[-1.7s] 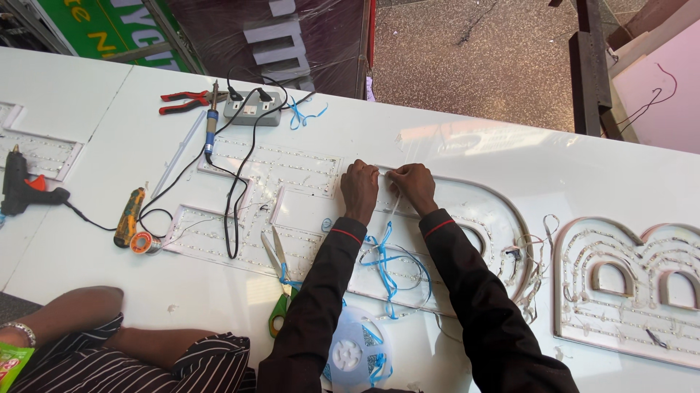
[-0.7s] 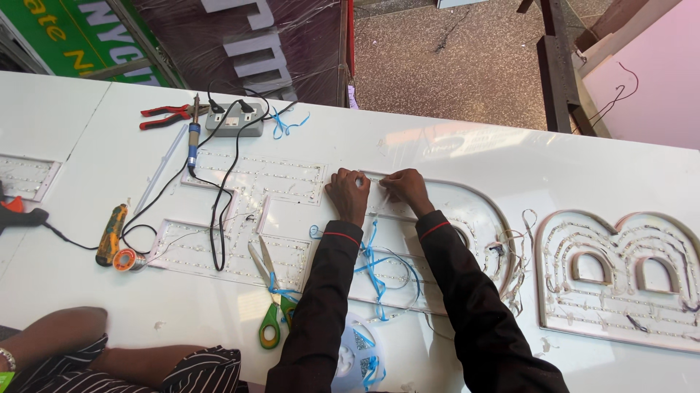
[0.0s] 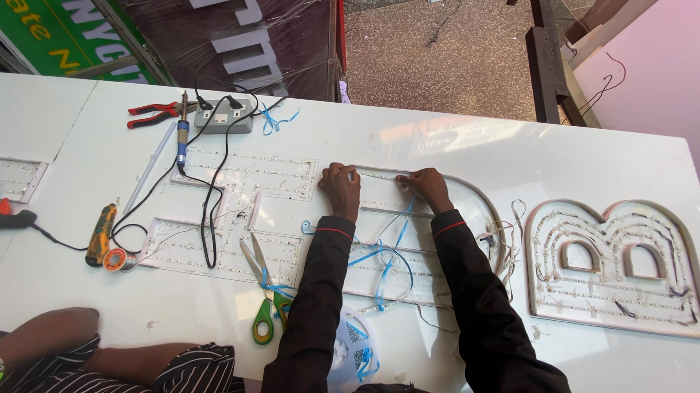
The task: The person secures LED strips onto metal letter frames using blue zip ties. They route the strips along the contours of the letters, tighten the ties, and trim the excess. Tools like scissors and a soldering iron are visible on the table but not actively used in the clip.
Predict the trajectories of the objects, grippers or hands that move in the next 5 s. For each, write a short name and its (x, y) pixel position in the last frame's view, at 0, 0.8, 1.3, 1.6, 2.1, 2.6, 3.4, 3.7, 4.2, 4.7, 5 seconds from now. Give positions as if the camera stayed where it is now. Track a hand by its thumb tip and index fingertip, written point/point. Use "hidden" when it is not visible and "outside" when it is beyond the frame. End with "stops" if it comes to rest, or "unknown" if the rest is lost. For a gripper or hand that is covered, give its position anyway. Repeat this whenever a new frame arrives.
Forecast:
white LED strip: (385, 179) (385, 178) (389, 174) (388, 175) (388, 176) (386, 176) (387, 180) (390, 179) (402, 180) (401, 176) (402, 182)
long blue backing ribbon: (387, 253) (390, 247) (389, 244) (390, 245) (393, 242) (396, 240) (403, 241) (410, 243) (412, 236) stops
left hand: (352, 172)/(354, 171) (352, 179)/(353, 172) (354, 172)/(353, 174) (354, 175)/(353, 177) (354, 180)/(355, 176) (354, 181)/(355, 174) (384, 193)/(364, 178) (387, 192)/(368, 179) (390, 195)/(376, 178) stops
right hand: (397, 177)/(404, 184) (402, 178)/(412, 192) (403, 172)/(411, 187) (401, 171)/(409, 187) (402, 171)/(410, 187) (401, 175)/(411, 189) (398, 176)/(409, 191) (400, 176)/(411, 190) (421, 180)/(420, 187) (419, 173)/(420, 180) (417, 179)/(425, 188)

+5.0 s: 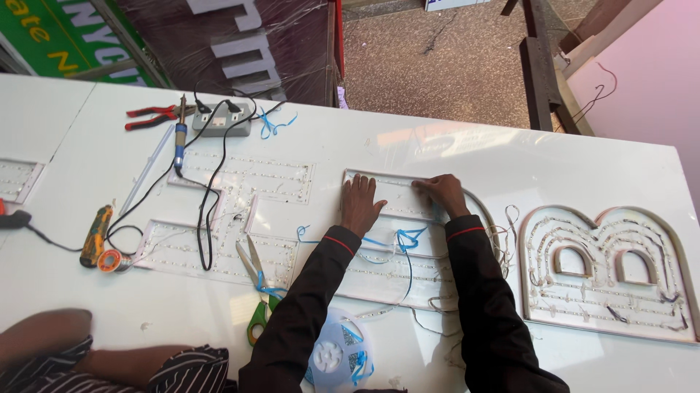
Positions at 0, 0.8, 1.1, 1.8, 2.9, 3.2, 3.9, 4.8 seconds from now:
white LED strip: (398, 184) (422, 186) (429, 184) (430, 187) (434, 190) (437, 189) (439, 194) (439, 186)
long blue backing ribbon: (407, 238) (413, 235) (418, 235) (429, 235) (431, 237) (438, 239) (429, 273) (432, 271)
left hand: (387, 201)/(373, 181) (418, 203)/(403, 182) (418, 205)/(404, 183) (420, 207)/(408, 184) (424, 208)/(412, 187) (423, 207)/(413, 186) (440, 213)/(414, 189) (439, 210)/(420, 186)
right hand: (412, 182)/(420, 191) (434, 187)/(440, 198) (446, 175)/(452, 186) (450, 185)/(457, 200) (464, 197)/(465, 206) (496, 210)/(496, 221) (459, 216)/(468, 228) (457, 194)/(459, 195)

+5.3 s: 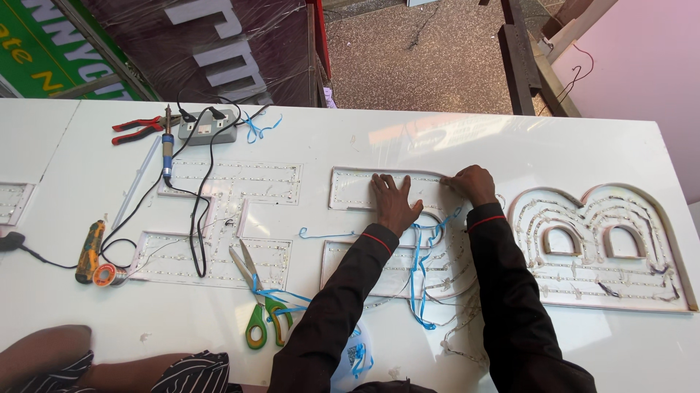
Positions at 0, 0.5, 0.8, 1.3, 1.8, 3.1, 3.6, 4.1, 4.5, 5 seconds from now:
white LED strip: (423, 180) (425, 181) (427, 179) (430, 179) (436, 181) (445, 184) (447, 184) stops
left hand: (422, 203)/(406, 180) (425, 203)/(406, 180) (431, 199)/(414, 181) (432, 203)/(419, 181) (448, 206)/(437, 181) (458, 211)/(448, 184) (459, 213)/(457, 191) (460, 210)/(458, 191) (460, 211)/(458, 190) (466, 214)/(462, 192)
right hand: (442, 179)/(451, 186) (450, 180)/(452, 181) (451, 180)/(453, 180) (449, 178)/(452, 180) (446, 181)/(455, 191) (467, 195)/(466, 204) (469, 201)/(473, 210) (474, 199)/(470, 205) (475, 205)/(476, 213) (473, 206)/(477, 214)

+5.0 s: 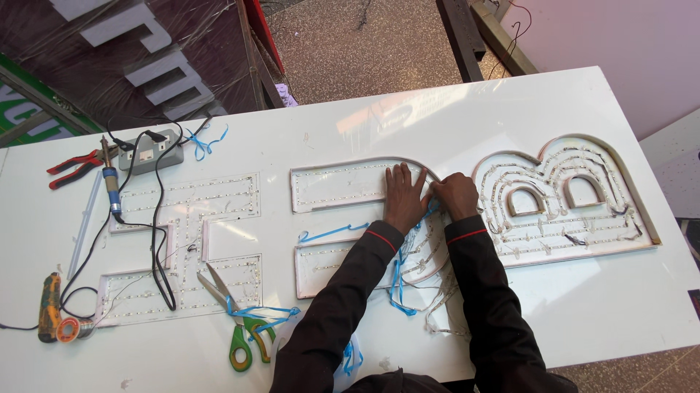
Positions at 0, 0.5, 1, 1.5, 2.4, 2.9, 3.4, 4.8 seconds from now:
white LED strip: (410, 166) (409, 168) (416, 171) (425, 174) stops
long blue backing ribbon: (397, 262) (397, 262) (397, 262) (405, 266) (392, 245) (383, 249) (381, 245) (393, 256)
translucent plastic LED reel: (317, 353) (317, 353) (317, 353) (317, 353) (317, 353) (317, 353) (317, 353) (275, 330)
left hand: (429, 193)/(422, 171) (427, 195)/(426, 174) (433, 203)/(433, 181) (422, 218)/(426, 203) (400, 277)/(394, 267) (317, 277)/(312, 262) (350, 276)/(360, 274) (307, 326)/(319, 301)
right hand: (435, 183)/(441, 190) (434, 183)/(439, 192) (451, 208)/(449, 217) (422, 250)/(435, 236) (416, 262)/(415, 250) (402, 281)/(407, 275) (403, 286)/(407, 280) (386, 280)/(392, 308)

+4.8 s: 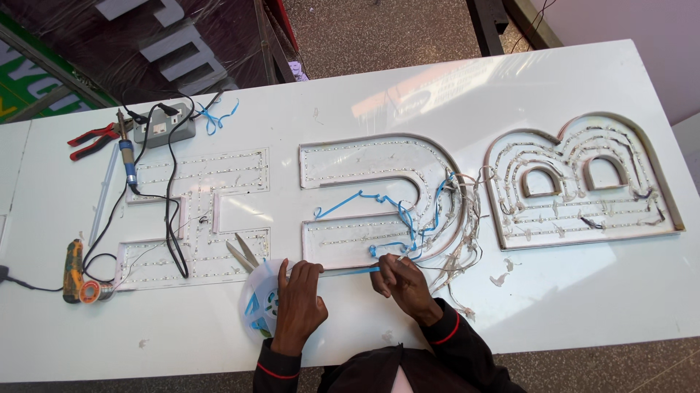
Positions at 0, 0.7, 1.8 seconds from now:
long blue backing ribbon: (396, 231) (399, 221) (357, 251)
translucent plastic LED reel: (278, 299) (247, 285) (247, 285)
left hand: (310, 298)/(322, 274) (328, 287)/(328, 261) (339, 275)/(362, 260)
right hand: (387, 254)/(393, 282) (371, 268)/(370, 245) (441, 253)/(430, 240)

